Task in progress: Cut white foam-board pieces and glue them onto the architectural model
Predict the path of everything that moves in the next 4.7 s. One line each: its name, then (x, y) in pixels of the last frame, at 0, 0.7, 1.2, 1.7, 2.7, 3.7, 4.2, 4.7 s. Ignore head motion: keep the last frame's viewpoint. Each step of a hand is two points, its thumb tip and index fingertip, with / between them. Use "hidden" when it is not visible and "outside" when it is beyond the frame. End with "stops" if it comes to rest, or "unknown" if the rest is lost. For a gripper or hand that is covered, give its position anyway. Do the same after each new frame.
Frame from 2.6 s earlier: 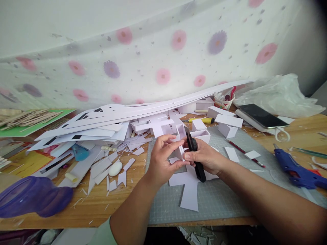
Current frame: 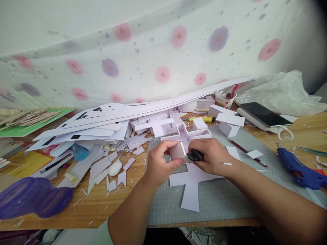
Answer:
black utility knife: (194, 156) (194, 153) (194, 151) (202, 139) (205, 146) (206, 145) (206, 146) (209, 145)
left hand: (187, 159)/(179, 146) (191, 164)/(182, 149) (193, 167)/(184, 150) (192, 165)/(183, 149) (187, 158)/(179, 144) stops
right hand: (194, 156)/(192, 156) (193, 154)/(192, 153) (193, 152)/(193, 152) (192, 141)/(194, 144) (192, 152)/(197, 151) (192, 154)/(198, 151) (193, 153)/(192, 153) (191, 156)/(198, 155)

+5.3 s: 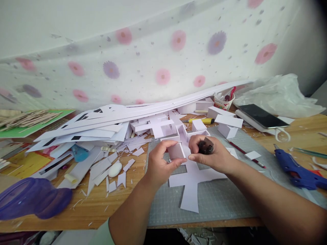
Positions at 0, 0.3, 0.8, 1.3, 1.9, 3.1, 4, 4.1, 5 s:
black utility knife: (205, 147) (202, 161) (202, 164) (201, 166) (201, 166) (203, 167) (206, 161) (207, 160) (204, 172)
small white foam-board piece: (176, 152) (175, 150) (175, 154) (175, 154) (176, 154) (174, 152) (174, 150) (177, 151) (184, 159)
left hand: (186, 159)/(177, 145) (184, 160)/(177, 144) (186, 165)/(180, 148) (187, 164)/(180, 149) (188, 166)/(181, 149) (185, 161)/(177, 146) (183, 155)/(176, 143) (184, 157)/(179, 144) (191, 168)/(189, 151)
right hand: (188, 156)/(197, 154) (202, 160)/(196, 155) (189, 158)/(195, 168) (188, 160)/(198, 170) (188, 160)/(198, 169) (189, 160)/(196, 169) (186, 156)/(192, 153) (188, 151)/(190, 148) (186, 166)/(180, 145)

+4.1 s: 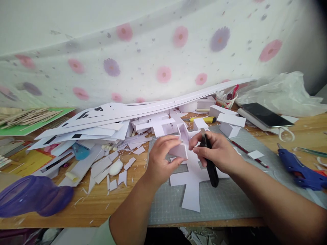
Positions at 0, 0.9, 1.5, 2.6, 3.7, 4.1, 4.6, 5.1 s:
black utility knife: (209, 159) (207, 171) (207, 170) (209, 175) (204, 168) (202, 163) (201, 158) (203, 159)
small white foam-board piece: (179, 150) (186, 158) (187, 148) (190, 147) (186, 154) (185, 152) (184, 149) (183, 149)
left hand: (186, 156)/(181, 143) (193, 167)/(191, 150) (196, 169)/(184, 137) (187, 158)/(185, 140) (192, 164)/(188, 145) (195, 172)/(184, 138) (192, 165)/(181, 135) (191, 163)/(181, 135)
right hand: (190, 151)/(192, 147) (189, 165)/(181, 144) (190, 152)/(182, 139) (197, 143)/(185, 141) (188, 161)/(180, 138) (185, 165)/(182, 135) (182, 166)/(184, 132) (186, 162)/(184, 133)

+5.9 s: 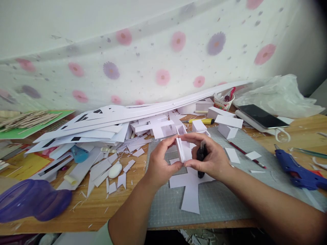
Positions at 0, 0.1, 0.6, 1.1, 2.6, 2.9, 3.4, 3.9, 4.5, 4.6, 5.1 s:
black utility knife: (201, 158) (201, 158) (202, 159) (204, 165) (209, 168) (208, 170) (208, 169) (207, 168) (206, 171) (206, 171) (208, 173)
small white foam-board piece: (181, 150) (181, 150) (180, 151) (184, 154) (183, 159) (182, 160) (182, 160) (182, 160) (181, 159) (181, 158) (178, 155)
left hand: (187, 162)/(177, 136) (187, 161)/(177, 137) (185, 160)/(178, 138) (182, 158)/(184, 143) (186, 170)/(185, 147) (186, 172)/(186, 148) (187, 175)/(186, 149) (186, 176)/(186, 150) (185, 173)/(183, 148) (185, 172)/(183, 148) (182, 169)/(179, 144)
right hand: (183, 164)/(184, 138) (183, 163)/(184, 137) (186, 160)/(185, 137) (185, 155)/(182, 138) (189, 159)/(195, 169) (188, 163)/(197, 172) (188, 161)/(197, 172) (188, 159)/(197, 170) (187, 166)/(196, 175) (186, 166)/(196, 175) (189, 166)/(200, 176)

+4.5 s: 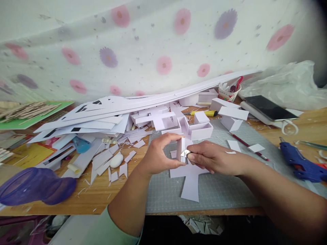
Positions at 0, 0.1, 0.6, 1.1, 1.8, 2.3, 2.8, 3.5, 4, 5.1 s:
black utility knife: (207, 162) (208, 163) (210, 164) (208, 162) (204, 164) (201, 147) (199, 145) (199, 145) (202, 141) (206, 139)
left hand: (186, 164)/(185, 139) (186, 163)/(184, 139) (183, 160)/(180, 135) (184, 162)/(185, 140) (181, 160)/(183, 139) (183, 156)/(178, 136) (184, 157)/(178, 139) (184, 158)/(178, 141) (185, 160)/(179, 141) (182, 157)/(180, 140)
right hand: (188, 157)/(197, 166) (187, 157)/(197, 166) (190, 157)/(201, 166) (186, 153)/(196, 163) (186, 163)/(198, 171) (193, 145)/(185, 145) (190, 141)/(185, 142) (190, 141)/(184, 142) (190, 139)/(185, 141) (193, 136)/(188, 139)

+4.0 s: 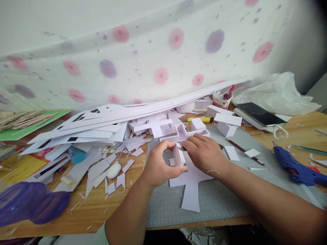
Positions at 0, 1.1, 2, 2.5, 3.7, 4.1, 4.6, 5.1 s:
black utility knife: (200, 148) (204, 146) (200, 159) (201, 161) (201, 164) (202, 164) (203, 166) (204, 163)
left hand: (184, 167)/(178, 148) (182, 165)/(178, 148) (181, 166)/(183, 145) (183, 170)/(184, 146) (185, 169)/(183, 145) (185, 169)/(183, 144) (186, 170)/(184, 145) (183, 166)/(180, 142)
right hand: (188, 146)/(184, 148) (191, 143)/(187, 146) (189, 163)/(188, 162) (190, 167)/(185, 166) (192, 169)/(187, 168) (192, 171)/(187, 171) (194, 173)/(189, 174) (193, 169)/(190, 170)

